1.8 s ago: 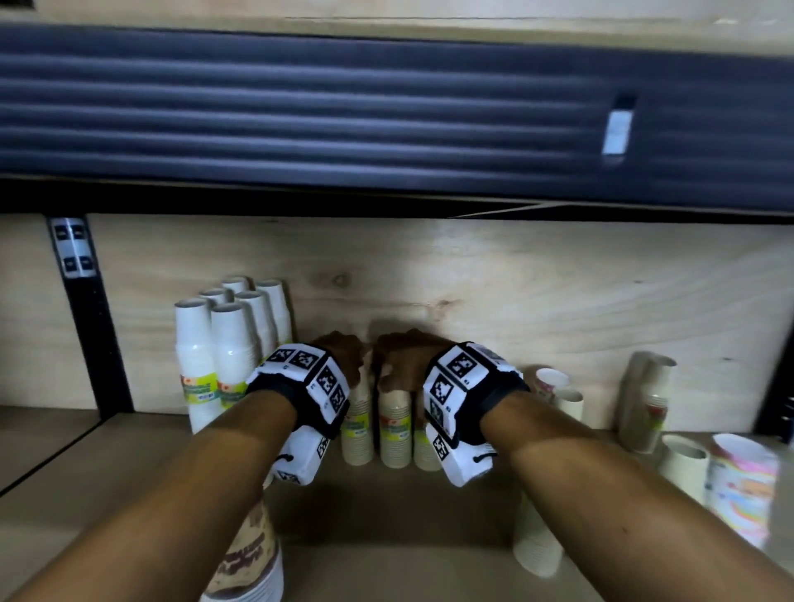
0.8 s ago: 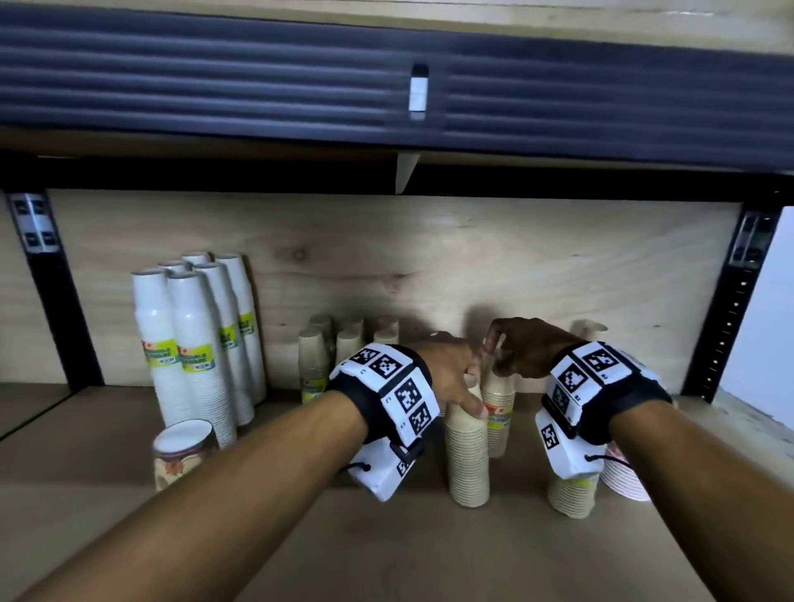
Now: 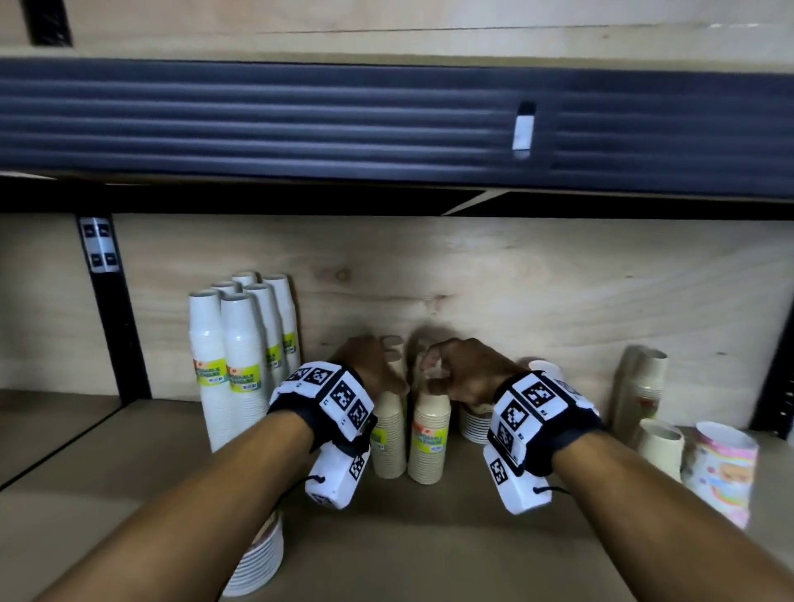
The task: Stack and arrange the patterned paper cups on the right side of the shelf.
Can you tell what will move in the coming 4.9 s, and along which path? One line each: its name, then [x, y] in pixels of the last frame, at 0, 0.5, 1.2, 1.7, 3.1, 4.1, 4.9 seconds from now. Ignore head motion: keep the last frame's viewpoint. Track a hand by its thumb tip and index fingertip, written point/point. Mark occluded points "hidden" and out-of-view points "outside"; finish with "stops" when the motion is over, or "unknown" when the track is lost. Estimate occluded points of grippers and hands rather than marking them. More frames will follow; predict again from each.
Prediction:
tan paper cup stack with yellow-green label: [390, 432] [389, 438] [390, 431] [393, 427] hidden [400, 405] [400, 405]
tan paper cup stack with yellow-green label: [660, 452] [660, 452] [660, 452] [660, 452] [660, 452] [652, 470] [629, 457]
tan paper cup stack with yellow-green label: [644, 391] [644, 391] [644, 391] [644, 391] [644, 391] [644, 391] [681, 381]
left hand: [402, 387]/[394, 362] [408, 394]/[393, 369] [395, 393]/[391, 365] [401, 396]/[398, 368] [549, 396]/[526, 371] [666, 428]/[641, 401] [649, 429]/[626, 396]
right hand: [429, 387]/[423, 374] [417, 400]/[417, 384] [420, 390]/[421, 376] [426, 393]/[425, 379] [573, 374]/[573, 362] [696, 375]/[668, 344] [687, 361]/[664, 330]

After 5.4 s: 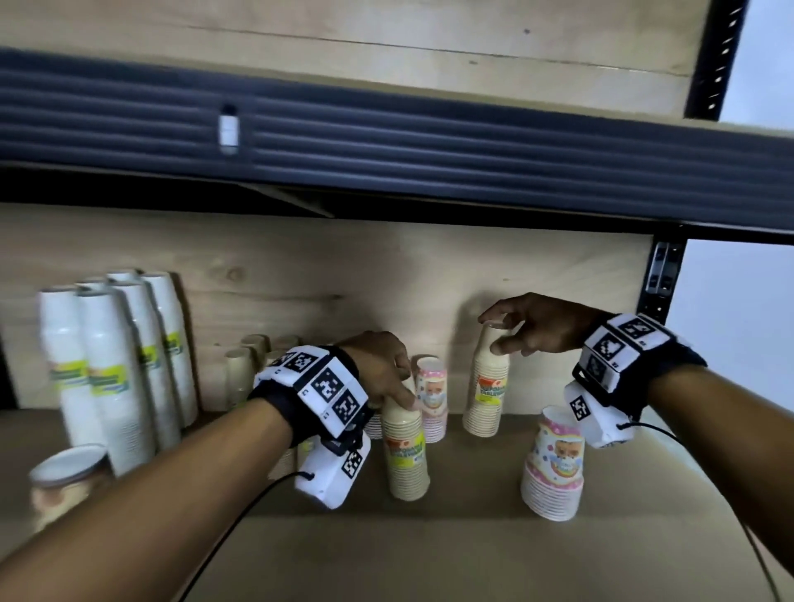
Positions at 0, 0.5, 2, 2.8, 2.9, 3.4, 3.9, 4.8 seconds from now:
tan paper cup stack with yellow-green label: [404, 444] [220, 476] [215, 427] [218, 428] [217, 428] [221, 414] stops
tan paper cup stack with yellow-green label: [488, 381] [343, 446] [257, 447] [260, 446] [261, 446] [262, 450] [257, 428] [257, 428]
brown patterned paper cup stack: [68, 487] [68, 487] [68, 487] [68, 487] [68, 487] [68, 487] [30, 564] [333, 507]
left hand: [418, 405]/[405, 375] [260, 416]/[258, 374] [233, 397]/[243, 366] [225, 396]/[238, 364] [223, 397]/[237, 365] [219, 375]/[219, 341] [139, 468]/[117, 444] [357, 483]/[346, 430]
right hand: [494, 351]/[479, 322] [347, 402]/[339, 372] [247, 411]/[251, 386] [250, 414]/[259, 380] [251, 415]/[260, 381] [250, 418]/[260, 384] [265, 424]/[291, 392] [422, 469]/[436, 443]

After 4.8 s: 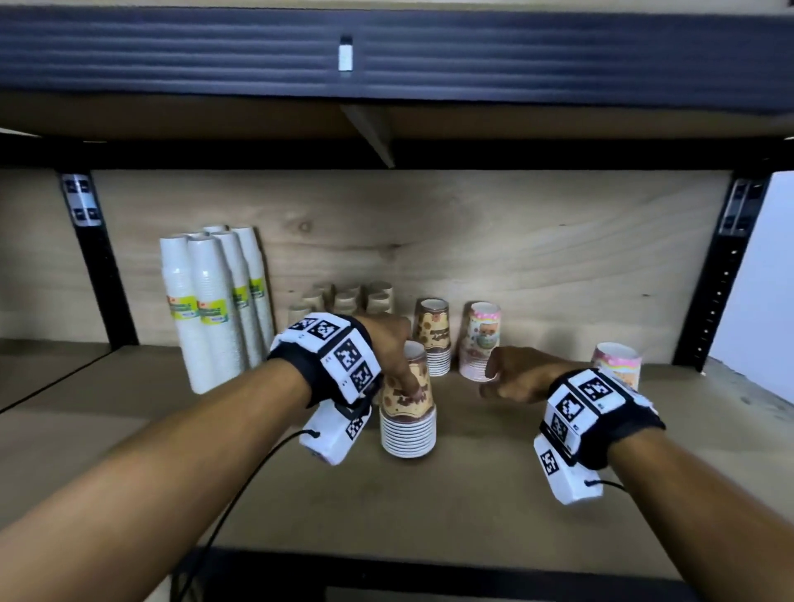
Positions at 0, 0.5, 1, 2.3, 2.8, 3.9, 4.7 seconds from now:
brown patterned paper cup stack: [407, 401] [431, 370] [434, 363] [451, 361] [452, 361] [460, 362] [459, 363]
pink patterned paper cup stack: [615, 370] [615, 370] [615, 370] [615, 370] [615, 370] [603, 391] [512, 351]
pink patterned paper cup stack: [480, 340] [482, 339] [476, 347] [496, 343] [494, 337] [495, 317] [495, 317]
left hand: [422, 393]/[410, 354] [435, 353]/[427, 322] [438, 353]/[427, 325] [468, 351]/[442, 326] [465, 348]/[447, 324] [470, 350]/[458, 310] [468, 354]/[457, 312]
right hand: [478, 392]/[490, 374] [480, 327]/[500, 294] [431, 309]/[441, 289] [487, 327]/[480, 305] [495, 324]/[484, 301] [596, 381]/[592, 353] [505, 349]/[521, 319]

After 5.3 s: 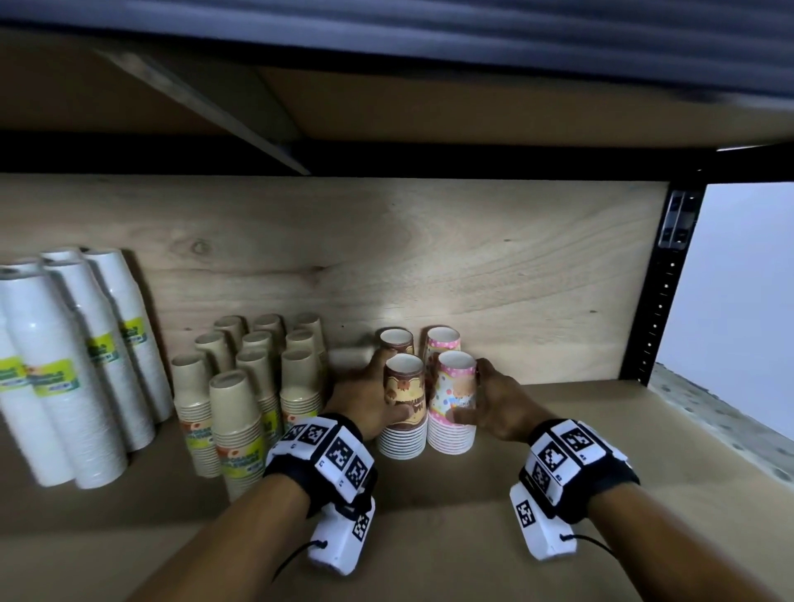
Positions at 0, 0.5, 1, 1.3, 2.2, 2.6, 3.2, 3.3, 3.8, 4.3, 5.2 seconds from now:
tan paper cup stack with yellow-green label: [300, 389] [300, 389] [300, 389] [300, 389] [300, 389] [300, 389] [300, 410] [303, 410] [306, 406] [302, 404] [299, 396]
tan paper cup stack with yellow-green label: [195, 416] [195, 416] [195, 416] [195, 416] [195, 416] [195, 416] [210, 414] [218, 414] [213, 412] [214, 410] [181, 406]
left hand: [412, 405]/[394, 346] [416, 441]/[396, 382] [418, 439]/[401, 379] [416, 439]/[401, 376] [405, 438]/[386, 437] [252, 492]/[219, 520] [202, 466]/[196, 402] [210, 460]/[205, 397] [216, 450]/[229, 404] [223, 449]/[232, 400] [221, 503]/[227, 465]
right hand: [448, 415]/[461, 370] [454, 430]/[438, 371] [457, 428]/[442, 374] [457, 430]/[444, 374] [471, 468]/[501, 455] [315, 496]/[360, 458] [287, 456]/[308, 369] [292, 455]/[310, 370] [295, 452]/[305, 380] [297, 448]/[300, 381] [262, 499]/[275, 478]

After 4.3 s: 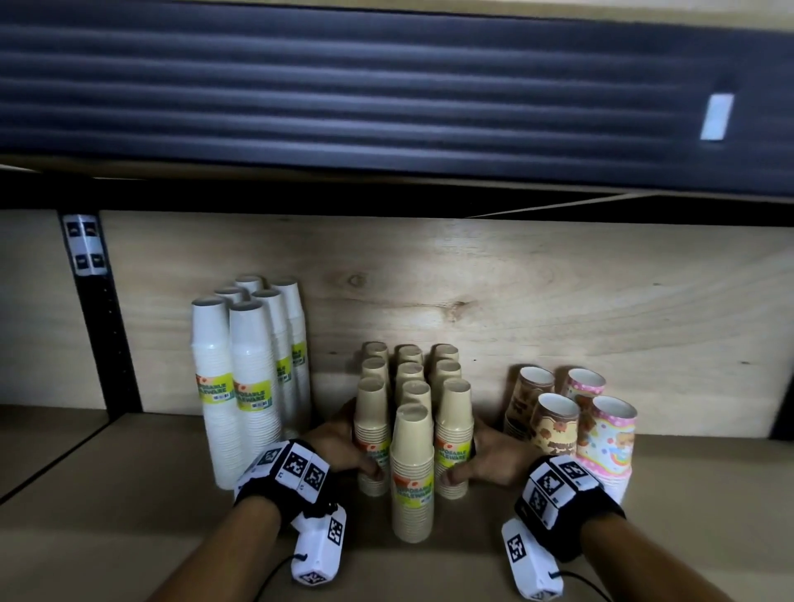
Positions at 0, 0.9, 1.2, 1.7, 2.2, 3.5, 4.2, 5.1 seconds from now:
tan paper cup stack with yellow-green label: [412, 472] [414, 476] [412, 475] [413, 474] [412, 473] [415, 470] [418, 454] [418, 454]
left hand: [379, 474]/[375, 425] [406, 532]/[399, 494] [409, 521]/[405, 480] [406, 519]/[404, 474] [405, 520]/[403, 474] [414, 504]/[407, 461] [366, 515]/[363, 511] [225, 481]/[224, 416]
right hand: [448, 482]/[440, 412] [436, 533]/[440, 511] [419, 541]/[417, 515] [418, 537]/[409, 492] [426, 527]/[419, 492] [421, 507]/[419, 481] [392, 547]/[416, 559] [228, 487]/[293, 407]

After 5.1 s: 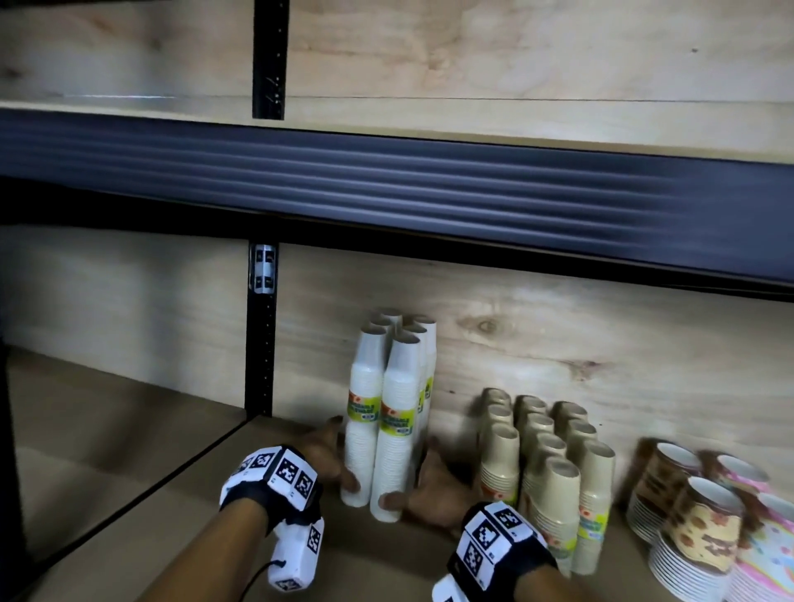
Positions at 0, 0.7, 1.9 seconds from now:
left hand: [362, 497]/[350, 435] [361, 481]/[366, 446] [358, 484]/[377, 436]
right hand: [371, 504]/[415, 439] [371, 500]/[424, 409] [374, 482]/[416, 405]

